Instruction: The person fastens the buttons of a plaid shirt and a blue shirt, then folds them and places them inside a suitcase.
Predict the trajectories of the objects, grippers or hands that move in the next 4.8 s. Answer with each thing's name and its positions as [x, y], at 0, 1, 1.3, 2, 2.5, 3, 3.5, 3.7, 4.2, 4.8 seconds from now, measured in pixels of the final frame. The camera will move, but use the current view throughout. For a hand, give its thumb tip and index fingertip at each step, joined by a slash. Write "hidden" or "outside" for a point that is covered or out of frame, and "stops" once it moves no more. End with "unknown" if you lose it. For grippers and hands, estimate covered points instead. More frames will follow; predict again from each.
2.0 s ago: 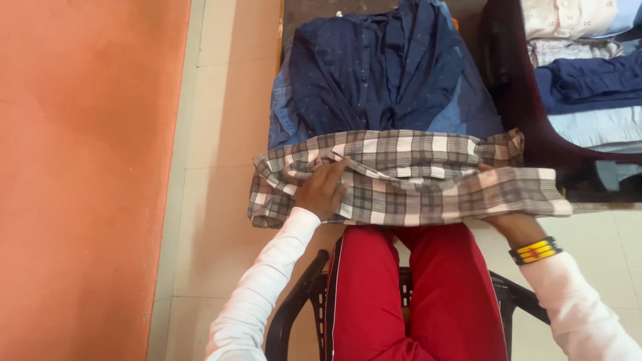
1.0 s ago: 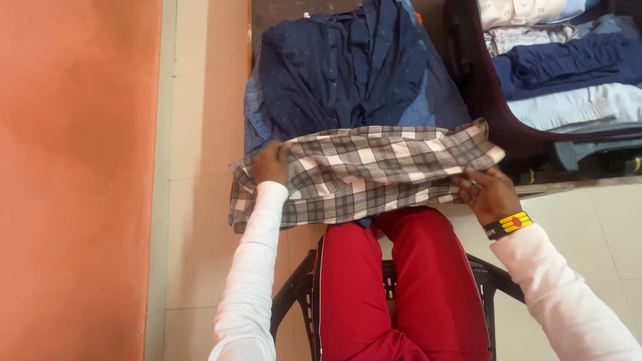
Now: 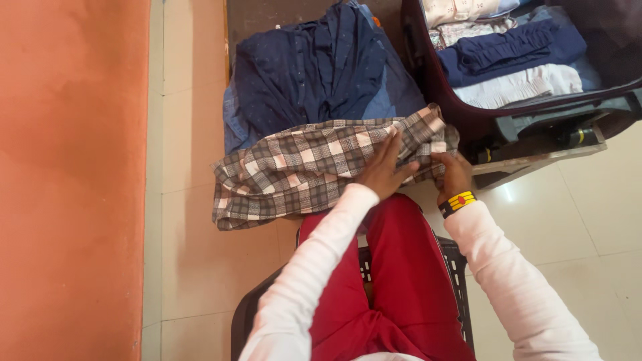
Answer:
plaid shirt: [333, 168] [295, 165] [295, 166] [296, 167] [312, 164] [279, 174] [279, 173] [274, 174] [284, 161] [274, 156]
left hand: [414, 164]/[397, 131] [325, 160]/[342, 143] [323, 165]/[334, 149] [370, 186]/[371, 157] [396, 191]/[387, 151] [306, 202]/[311, 184] [300, 203]/[305, 185] [297, 210]/[276, 202] [308, 180]/[297, 155] [263, 177]/[260, 168]
right hand: [434, 155]/[433, 151] [327, 200]/[314, 190] [325, 158]/[323, 134] [370, 139]/[380, 131] [397, 125]/[399, 121] [324, 158]/[321, 143] [310, 179]/[307, 149] [307, 176]/[304, 149] [311, 170]/[314, 147] [276, 166]/[270, 149]

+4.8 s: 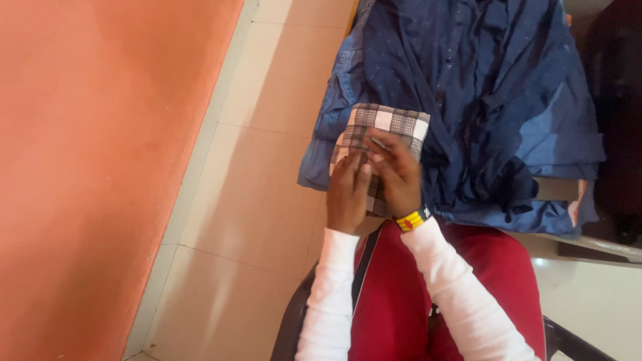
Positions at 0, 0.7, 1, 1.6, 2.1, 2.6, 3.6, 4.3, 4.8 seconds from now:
plaid shirt: [381, 145] [400, 139] [463, 150] [461, 167] [461, 162] [445, 174] outside outside outside
left hand: [359, 165]/[354, 151] [342, 186]/[367, 145] [365, 159]/[384, 153] [406, 173]/[413, 147] [419, 185]/[428, 160] [402, 174]/[370, 149] [597, 160]/[594, 134] outside outside
right hand: [380, 158]/[381, 135] [403, 199]/[421, 164] [436, 195]/[426, 180] [454, 200]/[451, 177] [448, 173]/[437, 150] [476, 187]/[489, 170] outside outside outside

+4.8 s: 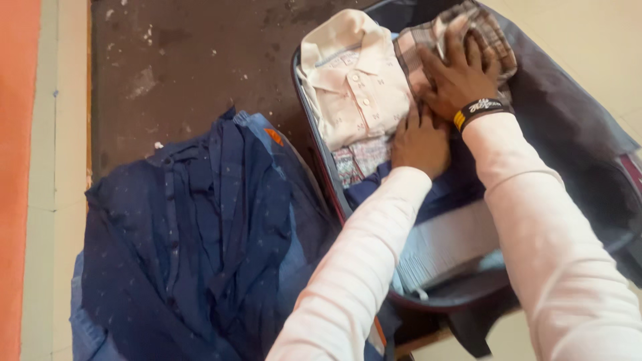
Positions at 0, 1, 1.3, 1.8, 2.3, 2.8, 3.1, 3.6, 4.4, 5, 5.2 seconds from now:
plaid shirt: [453, 55] [435, 76] [431, 72] [434, 171] stops
navy blue button-up shirt: [191, 246] [191, 246] [191, 246] [191, 246] [250, 273] [217, 301] [211, 303] [197, 324] outside [231, 283] [240, 282]
left hand: [444, 132]/[442, 108] [434, 143]/[430, 112] [431, 139]/[427, 112] [451, 237]/[455, 225] [221, 347]/[216, 330] outside outside outside outside outside outside
right hand: [419, 76]/[427, 37] [408, 89]/[417, 55] [405, 88]/[414, 52] [450, 137]/[459, 106] [336, 354]/[333, 321] outside/[329, 335] outside/[322, 346] [360, 345]/[366, 335] outside [377, 309]/[366, 295] [411, 302]/[406, 289]

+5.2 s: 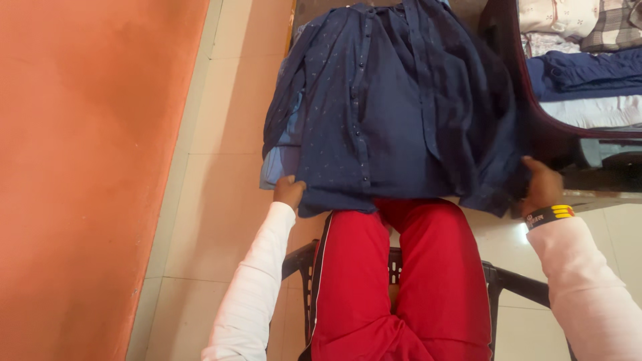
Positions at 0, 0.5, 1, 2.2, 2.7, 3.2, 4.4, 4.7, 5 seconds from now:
navy blue button-up shirt: [396, 108] [395, 106] [399, 123] [381, 127] [387, 150] [390, 162] stops
left hand: [305, 187]/[304, 186] [310, 194]/[303, 186] [288, 206]/[299, 207] [363, 226]/[362, 199] [353, 248]/[357, 246] [356, 268]/[360, 255] [362, 234]/[353, 226] [361, 234]/[353, 233] [368, 227]/[360, 230]
right hand: [525, 156]/[515, 158] [489, 168]/[514, 156] [518, 204]/[519, 191] [443, 204]/[448, 204] [446, 242]/[452, 243] [427, 236]/[441, 228] [416, 221]/[428, 220] [413, 221]/[432, 222] [423, 218]/[428, 218]

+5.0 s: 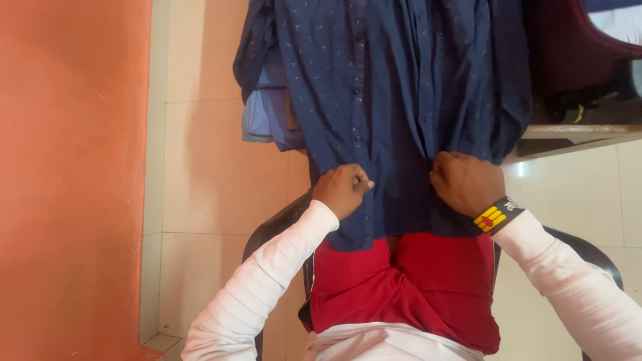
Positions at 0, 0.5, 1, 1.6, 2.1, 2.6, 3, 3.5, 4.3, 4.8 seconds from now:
navy blue button-up shirt: [393, 110] [388, 99] stops
left hand: [371, 183]/[363, 186] [395, 173]/[397, 178] [396, 174]/[397, 180] [395, 174]/[397, 179] [399, 180]/[401, 181] [396, 179]/[397, 180] [395, 177]/[396, 176] [394, 174]/[394, 173] [394, 165]/[391, 161] [363, 170]/[352, 156]
right hand: [434, 169]/[439, 169] [408, 181]/[411, 182] [409, 181]/[407, 181] [409, 182]/[405, 179] [407, 184]/[404, 180] [405, 184]/[404, 176] [402, 186]/[404, 175] [403, 180]/[402, 171] [405, 172]/[406, 165] [440, 165]/[453, 142]

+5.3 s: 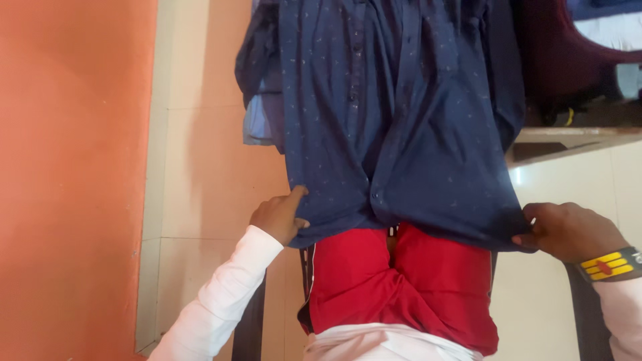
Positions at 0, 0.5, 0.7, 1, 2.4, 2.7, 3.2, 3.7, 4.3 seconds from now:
left hand: [305, 226]/[306, 195] [360, 165]/[358, 162] [358, 150]/[350, 149] [358, 161]/[350, 155] [385, 146]/[383, 147] [386, 149]/[385, 149] [386, 148]/[384, 148] [390, 154]/[383, 152] [389, 152]/[384, 154]
right hand: [515, 235]/[529, 221] [416, 172]/[429, 167] [381, 156]/[401, 157] [384, 154]/[400, 159] [401, 149]/[401, 148] [399, 149]/[399, 148] [396, 154]/[394, 146] stops

